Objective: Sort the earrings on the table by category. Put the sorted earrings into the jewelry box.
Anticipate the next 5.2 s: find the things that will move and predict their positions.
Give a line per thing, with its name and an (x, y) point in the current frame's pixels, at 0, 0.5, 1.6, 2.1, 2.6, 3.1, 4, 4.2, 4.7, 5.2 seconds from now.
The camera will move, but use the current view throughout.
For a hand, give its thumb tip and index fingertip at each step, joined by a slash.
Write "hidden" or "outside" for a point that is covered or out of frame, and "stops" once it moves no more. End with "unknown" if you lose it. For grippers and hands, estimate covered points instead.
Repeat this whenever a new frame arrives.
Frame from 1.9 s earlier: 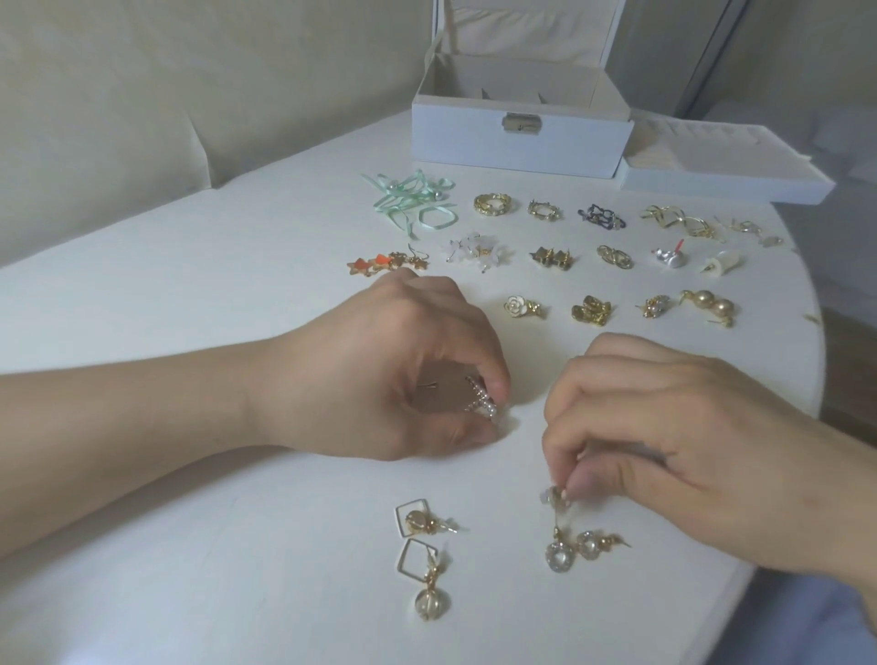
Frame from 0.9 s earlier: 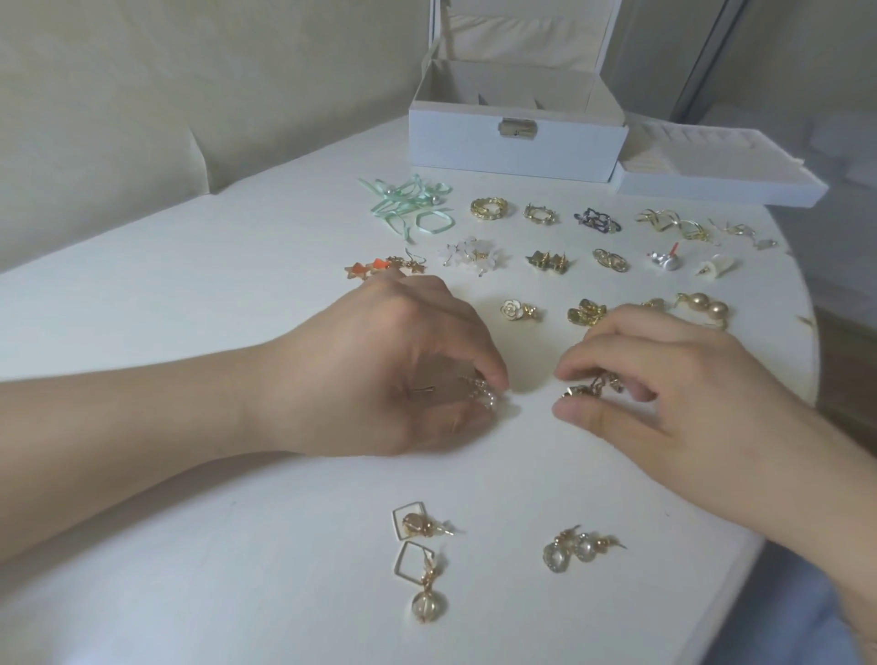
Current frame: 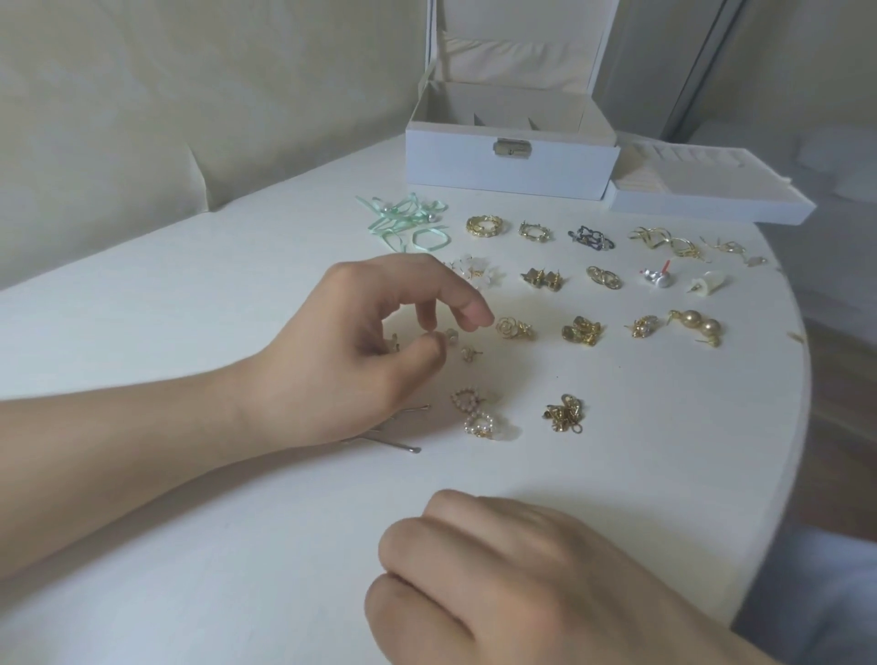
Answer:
gold square-frame drop earrings: (551, 459) (629, 388) (638, 393) (638, 393) (638, 393) hidden hidden hidden hidden hidden
round crystal drop earrings: (571, 571) (571, 571) (591, 560) (698, 394) (707, 386) hidden hidden hidden hidden hidden
white jewelry box: (513, 137) (513, 137) (513, 137) (513, 137) (513, 137) (513, 137) (513, 129) (508, 138) (505, 143) (497, 147)
white jewelry tray insert: (706, 182) (706, 182) (706, 182) (706, 182) (706, 182) (706, 182) (700, 168) (687, 150) (696, 142) (696, 142)
left hand: (431, 342)/(488, 324) (433, 337)/(486, 323) (442, 335)/(485, 333) (425, 300)/(457, 298) (426, 267)/(445, 259) (464, 124)/(466, 84) (416, 160)/(410, 147) (404, 172)/(405, 161) (398, 178)/(400, 170) (386, 191)/(393, 181)

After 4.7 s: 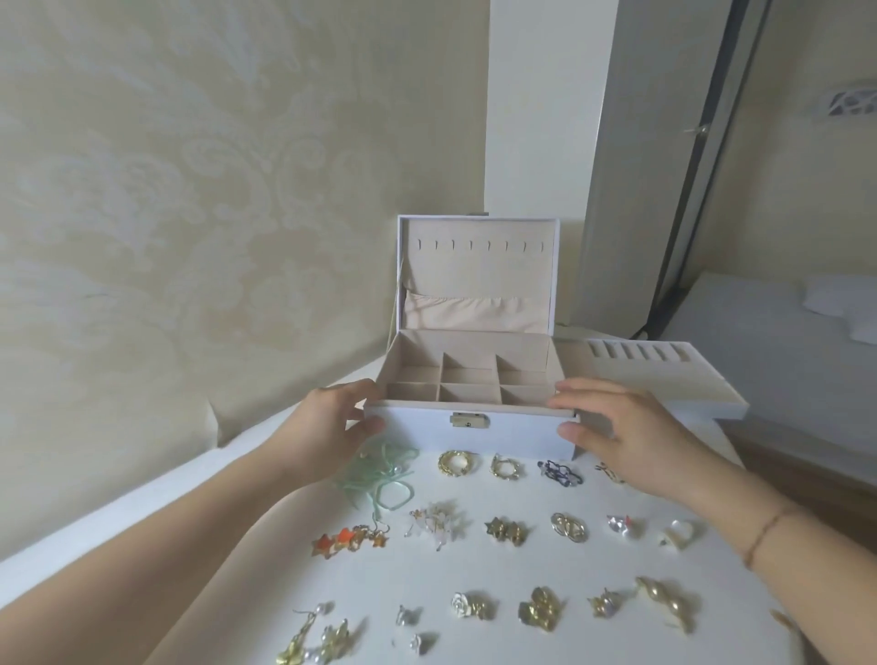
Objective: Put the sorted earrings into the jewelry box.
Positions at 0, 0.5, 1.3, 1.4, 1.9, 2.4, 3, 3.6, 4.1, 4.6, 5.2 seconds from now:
white jewelry box: (473, 380) (464, 388) (455, 384) stops
mint green ribbon earrings: (381, 476) (381, 476) (378, 491) (377, 492) (391, 370) (368, 407) stops
thick gold hoop earrings: (456, 463) (456, 463) (456, 463) (456, 463) (456, 463) (456, 463) (443, 490) (452, 393) (445, 413) stops
small pearl hoop earrings: (507, 468) (507, 468) (507, 468) (507, 468) (507, 468) (507, 468) (507, 468) (507, 468) (507, 468) (508, 483) (477, 400)
left hand: (378, 417)/(379, 412) (365, 433)/(371, 424) (357, 498)/(350, 490) (347, 490)/(342, 499) (367, 368)/(370, 372) (365, 397)/(364, 371) (385, 384)/(384, 378) (380, 417)/(389, 409) (383, 386)/(387, 377) (392, 401)/(396, 421) (377, 392)/(386, 405)
right hand: (560, 425)/(544, 402) (569, 429)/(544, 412) (564, 434)/(540, 418) (563, 434)/(537, 419) (424, 384)/(397, 345) (442, 404)/(417, 396) (460, 498)/(459, 496) (460, 392)/(454, 392) (449, 394)/(445, 394) (531, 500)/(525, 492) (487, 394)/(486, 395)

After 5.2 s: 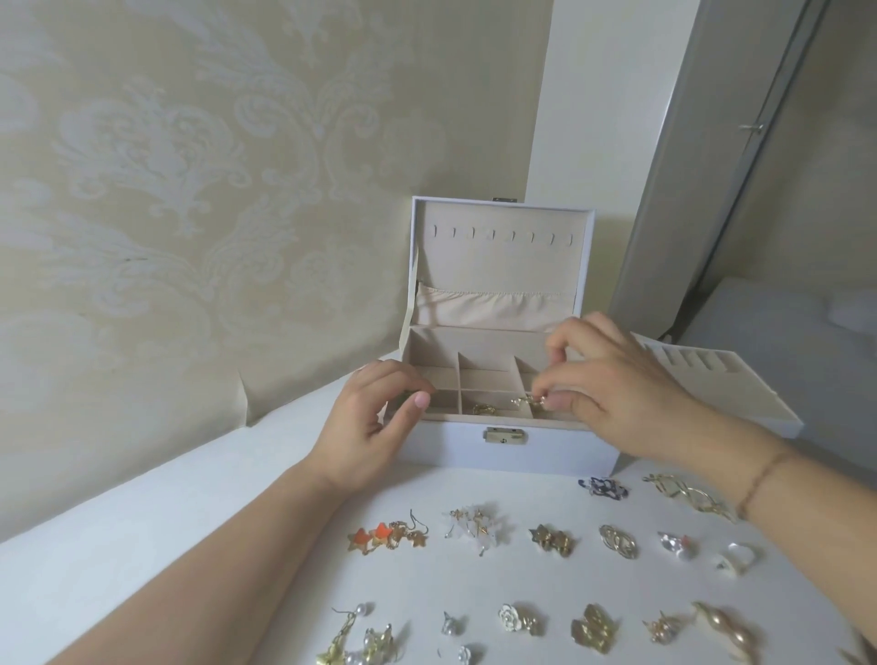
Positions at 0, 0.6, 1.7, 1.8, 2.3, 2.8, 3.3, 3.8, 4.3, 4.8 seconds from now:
black openwork earrings: (603, 487) (603, 487) (586, 390) (578, 411) hidden hidden hidden hidden hidden hidden
translucent white flower earrings: (471, 527) (471, 527) (471, 527) (471, 527) (471, 527) (483, 528) (546, 366) (541, 382) stops
left hand: (423, 384)/(428, 398) (415, 380)/(426, 394) (419, 386)/(428, 375) (419, 385)/(430, 374) (417, 384)/(429, 374) (415, 381)/(428, 374) (416, 381)/(429, 375) (427, 399)/(429, 383) (404, 382)/(417, 383) (400, 380)/(414, 384)
right hand: (540, 395)/(538, 395) (544, 383)/(534, 385) (596, 391)/(596, 402) (584, 399)/(587, 415) (471, 473)/(458, 447) (464, 512)/(458, 502) (544, 363)/(541, 357) (552, 344)/(541, 339) (401, 530)/(375, 501) (375, 540)/(370, 531)

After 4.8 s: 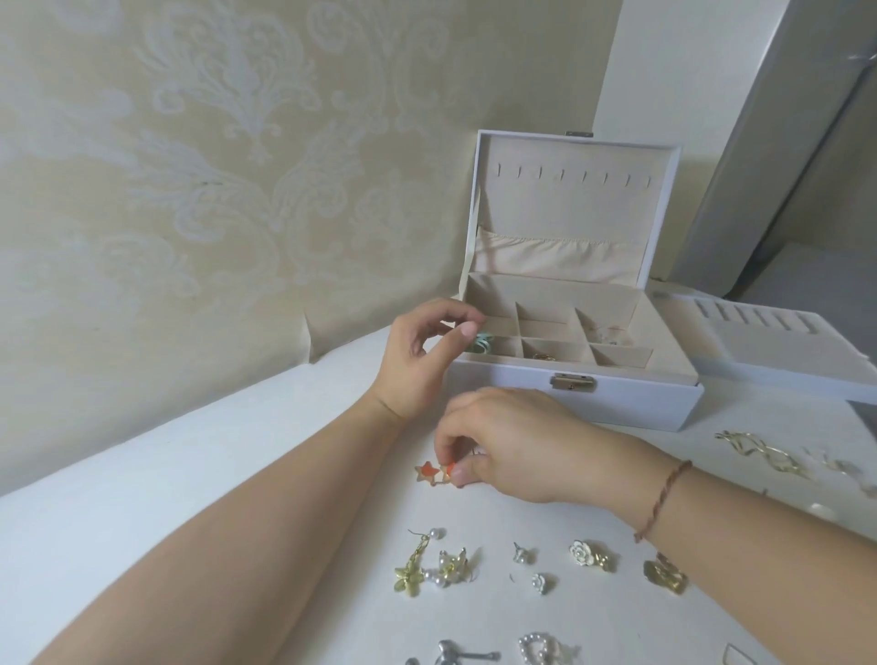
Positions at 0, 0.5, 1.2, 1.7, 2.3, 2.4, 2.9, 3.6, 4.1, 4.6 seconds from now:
orange star dangle earrings: (440, 472) (438, 474) (427, 484) (432, 483) (432, 485) (433, 485) (495, 315) hidden hidden hidden
left hand: (471, 320)/(481, 327) (433, 292)/(462, 304) (442, 296)/(466, 309) (442, 297)/(467, 310) (445, 297)/(468, 313) (445, 296)/(468, 314) (428, 285)/(460, 298) (393, 273)/(433, 284) (400, 276)/(440, 287) (415, 280)/(445, 293)
right hand: (443, 473)/(439, 464) (424, 462)/(402, 454) (422, 490)/(391, 473) (430, 488)/(423, 488) (425, 488)/(420, 483) (427, 490)/(423, 483) (508, 296)/(497, 279) (490, 308)/(480, 299) (475, 329)/(463, 311) (490, 359)/(480, 363)

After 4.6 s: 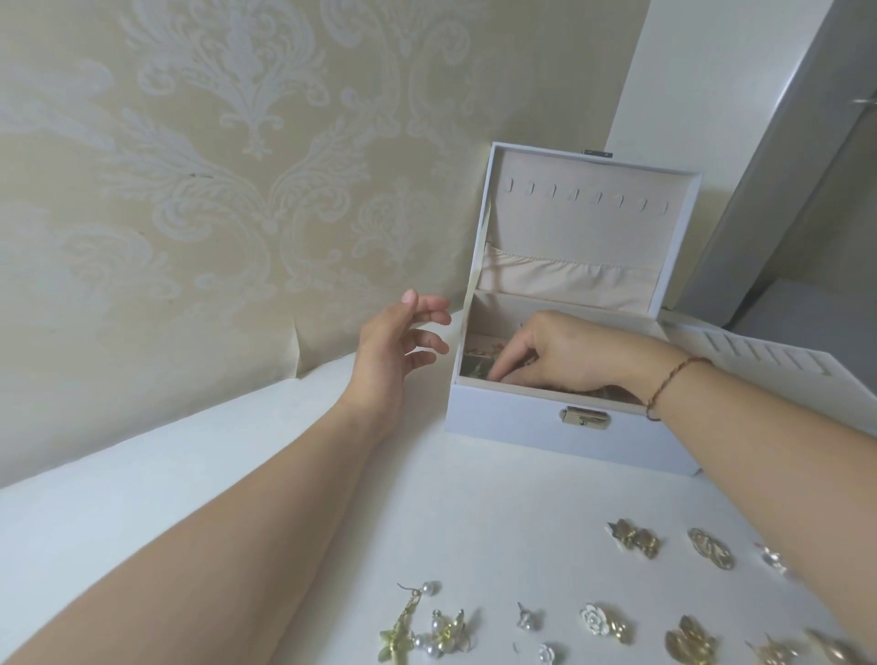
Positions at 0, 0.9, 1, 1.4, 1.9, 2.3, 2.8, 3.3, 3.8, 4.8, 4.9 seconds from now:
gold twisted wire earrings: (788, 505) (788, 505) (788, 505) (788, 505) (801, 509) (777, 408) (543, 327) (552, 357) stops
left hand: (419, 295)/(449, 310) (464, 364)/(486, 333) (464, 364)/(488, 333) (466, 362)/(494, 332) (461, 362)/(492, 332) (463, 364)/(493, 332) (462, 364)/(490, 331) (467, 363)/(489, 333) (458, 363)/(487, 336) stops
right hand: (494, 385)/(482, 388) (729, 503)/(693, 490) (758, 516)/(724, 497) outside/(844, 438) (781, 532)/(782, 502) (777, 423)/(779, 417) (547, 336)/(558, 337) (604, 306)/(604, 315) outside/(724, 592) (757, 656)/(747, 653) (645, 664)/(600, 632)

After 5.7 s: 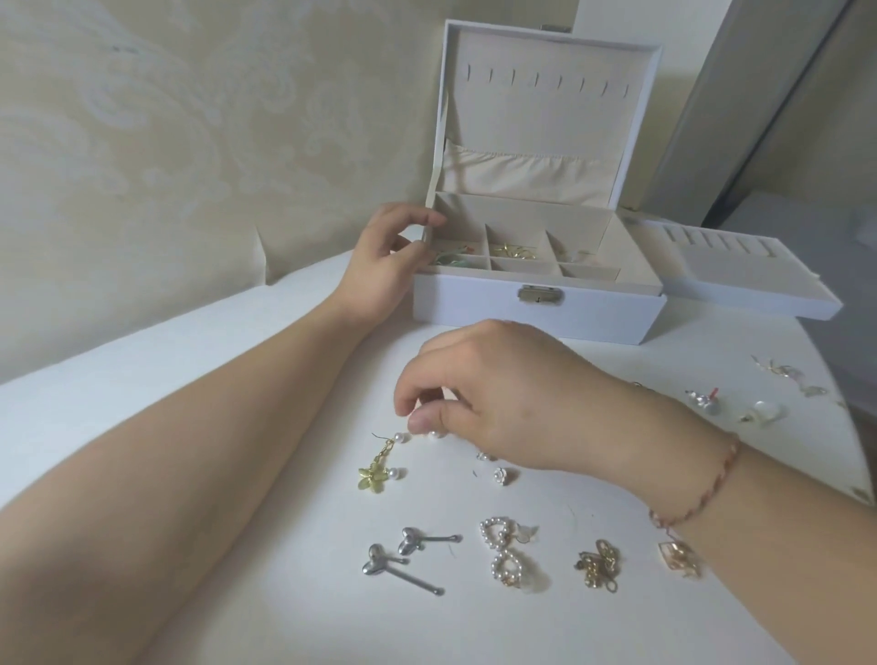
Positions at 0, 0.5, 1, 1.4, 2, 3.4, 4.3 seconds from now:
yellow flower pearl earrings: (384, 463) (377, 485) (381, 478) (346, 489) (363, 488) (456, 244) (456, 244)
left hand: (424, 256)/(446, 231) (425, 253)/(446, 229) (426, 255)/(447, 230) (424, 255)/(446, 231) (422, 256)/(447, 228) (455, 259)/(459, 222) (480, 306)/(468, 231)
right hand: (403, 418)/(400, 414) (363, 455)/(315, 447) (393, 488)/(400, 473) (337, 493)/(344, 476) (354, 494)/(340, 482) (520, 188)/(524, 185) (618, 300)/(627, 292)

